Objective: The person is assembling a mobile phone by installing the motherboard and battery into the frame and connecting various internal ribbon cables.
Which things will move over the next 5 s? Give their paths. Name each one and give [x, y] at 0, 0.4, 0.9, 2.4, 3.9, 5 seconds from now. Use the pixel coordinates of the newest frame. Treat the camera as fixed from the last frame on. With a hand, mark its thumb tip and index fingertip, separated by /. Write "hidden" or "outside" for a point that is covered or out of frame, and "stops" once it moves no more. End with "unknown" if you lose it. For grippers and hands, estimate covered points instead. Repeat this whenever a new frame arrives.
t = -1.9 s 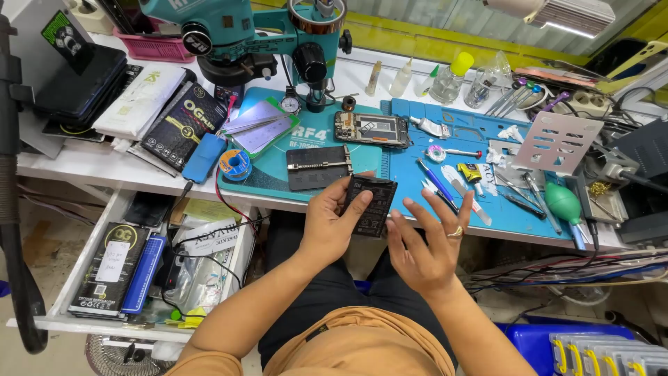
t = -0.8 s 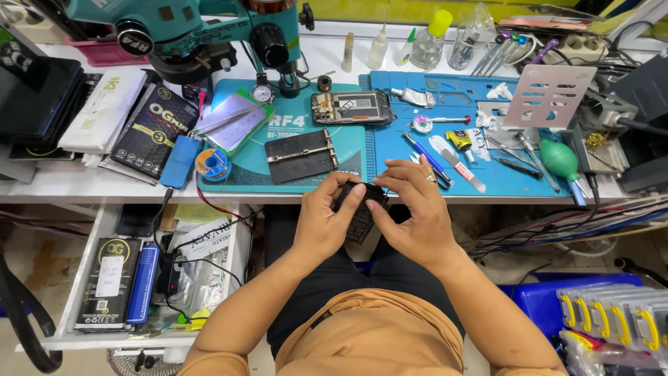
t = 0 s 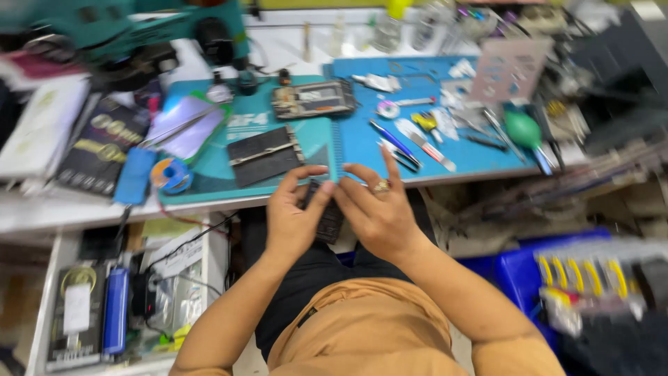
black phone battery: [326, 213] [338, 203] [322, 217] [294, 186] [307, 183] [296, 167]
phone frame with motherboard and screen: [312, 99] [312, 99] [312, 99] [312, 99] [292, 143] [299, 132]
left hand: [329, 182]/[326, 167] [331, 178]/[319, 161] [308, 196]/[292, 174] [267, 168]/[262, 155] [281, 167]/[304, 165] [267, 151]/[285, 160]
right hand: [340, 190]/[333, 192] [358, 189]/[353, 180] [348, 218]/[376, 180] [326, 144]/[318, 111] [290, 170]/[290, 132] [329, 84]/[325, 79]

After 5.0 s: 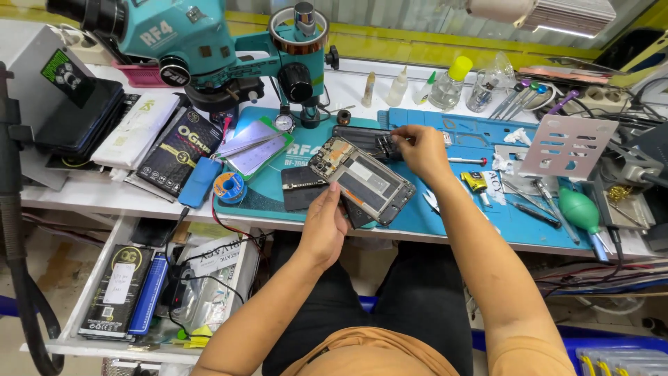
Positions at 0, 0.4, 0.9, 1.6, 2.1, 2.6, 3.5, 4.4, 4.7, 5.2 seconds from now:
black phone battery: [357, 213] [382, 238] [427, 194] [394, 225] [387, 232] [389, 243] [373, 247] [369, 251] [370, 246] [365, 246]
phone frame with motherboard and screen: [362, 180] [355, 188] [346, 184] [356, 202] [368, 202] [374, 207] [360, 208] [360, 206] [362, 203] [356, 201]
left hand: [333, 194]/[348, 205] [327, 184]/[352, 180] [322, 190]/[344, 203] [339, 202]/[328, 163] [373, 227]/[375, 233] [379, 234]/[380, 241] [367, 225]/[361, 246] [363, 233]/[353, 248] [366, 227]/[341, 254] [361, 228]/[334, 255]
right hand: [396, 139]/[393, 134] [373, 209]/[371, 190] [442, 213]/[449, 199] [412, 242]/[418, 223] [404, 229]/[422, 205] [400, 214]/[400, 219] [402, 234]/[370, 220] [561, 237]/[568, 223] outside outside

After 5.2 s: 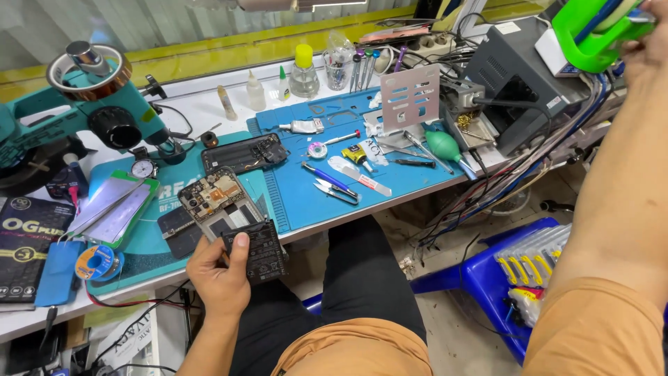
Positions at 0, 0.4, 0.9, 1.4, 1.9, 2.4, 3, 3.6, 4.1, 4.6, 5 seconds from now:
black phone battery: [256, 253] [254, 249] [264, 252] [262, 254] [257, 256] [254, 257] [256, 257] [264, 252] [268, 260] [269, 252] [282, 241]
phone frame with motherboard and screen: [225, 214] [221, 213] [228, 220] [231, 221] [235, 221] [239, 224] [246, 227] [249, 229] [247, 229] [241, 226] [232, 233]
small piece of clear tape: hidden hidden hidden [273, 249] [266, 252] hidden hidden hidden [294, 252] hidden hidden
left hand: [242, 237]/[229, 274] [240, 234]/[238, 255] [251, 240]/[250, 261] [251, 245]/[247, 260] [255, 246]/[250, 260] [258, 246]/[252, 260] [262, 251]/[259, 259] [265, 247]/[260, 259] [256, 245]/[254, 265] [245, 240]/[253, 253] [208, 258]/[194, 212]
right hand: outside/[647, 9] [552, 36]/[559, 29] [400, 197]/[402, 193] [285, 254]/[300, 176] [280, 249]/[291, 177] [278, 244]/[281, 177] [277, 245]/[279, 177] [276, 245]/[290, 177] [293, 243]/[309, 174] [289, 242]/[285, 237] [299, 229]/[297, 227]

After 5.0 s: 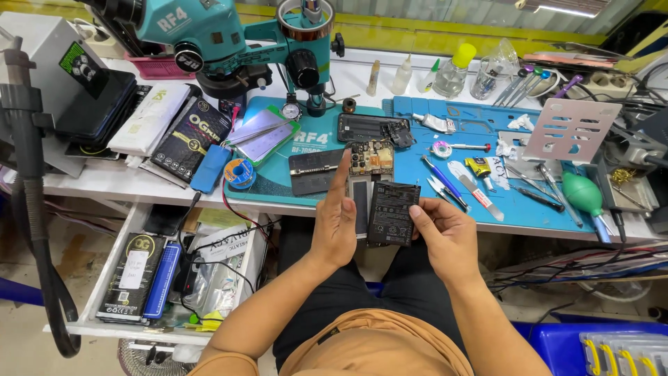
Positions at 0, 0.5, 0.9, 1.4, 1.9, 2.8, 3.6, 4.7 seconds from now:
black phone battery: [392, 213] [376, 208] [361, 209] [356, 210] [358, 210] [379, 222] [381, 223] [385, 182]
phone frame with motherboard and screen: [369, 186] [376, 196] [365, 195] [355, 194] [355, 197] [382, 209] [383, 212] [379, 176]
left hand: [344, 198]/[344, 155] [353, 205]/[344, 153] [374, 201]/[360, 180] [366, 198]/[349, 177] [380, 201]/[353, 179] [388, 216]/[377, 188] [392, 216]/[380, 189] [360, 183]/[377, 155]
right hand: [414, 208]/[410, 206] [394, 207]/[394, 205] [370, 218]/[369, 218] [379, 221]/[387, 190] [387, 223]/[397, 198] [402, 202]/[404, 184] [403, 198]/[408, 187] [586, 272]/[593, 267]

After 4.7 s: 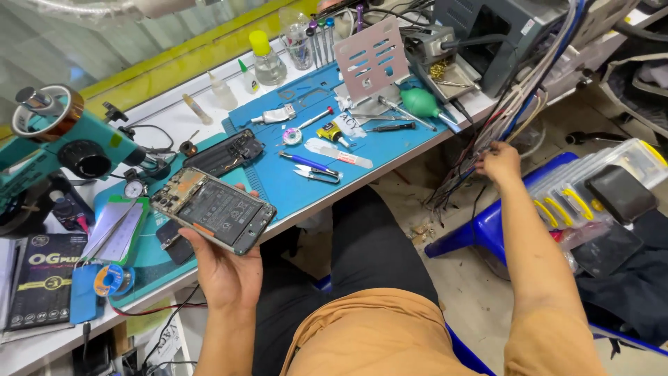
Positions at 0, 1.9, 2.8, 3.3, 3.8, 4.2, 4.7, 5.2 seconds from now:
black phone battery: [223, 210] [198, 219] [195, 226] [197, 223] [195, 223] [193, 215] [210, 180] [234, 169]
phone frame with motherboard and screen: [213, 209] [190, 221] [184, 228] [186, 227] [184, 227] [177, 219] [195, 180] [219, 168]
white charging cable with strap: [499, 151] hidden [417, 244] [388, 243] [378, 242] [369, 212] [293, 195] [373, 185]
left hand: [185, 232]/[208, 188] [163, 245]/[196, 206] [161, 248]/[197, 212] [165, 248]/[204, 212] [166, 251]/[187, 209] [177, 242]/[170, 203] [194, 206]/[201, 165] [215, 191]/[226, 150]

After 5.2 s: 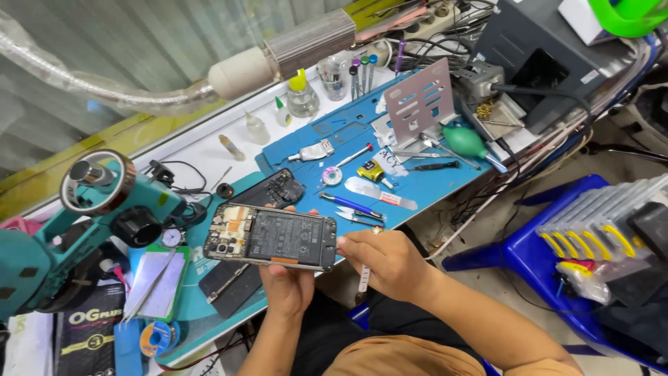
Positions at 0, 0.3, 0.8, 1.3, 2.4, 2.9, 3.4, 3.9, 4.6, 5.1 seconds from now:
black phone battery: [285, 237] [262, 275] [291, 296] [356, 301] hidden hidden hidden hidden hidden hidden
phone frame with motherboard and screen: [270, 236] [248, 279] [276, 304] [343, 306] [312, 221] stops
white charging cable with strap: [433, 256] [447, 263] [442, 298] hidden [382, 288] stops
left hand: [274, 271]/[270, 210] [256, 312]/[244, 247] [290, 342]/[262, 270] [355, 314]/[324, 291] [301, 224]/[284, 212] stops
right hand: [344, 254]/[338, 238] [354, 280]/[350, 247] [444, 335]/[444, 280] [394, 311]/[380, 307] [330, 236]/[330, 231] stops

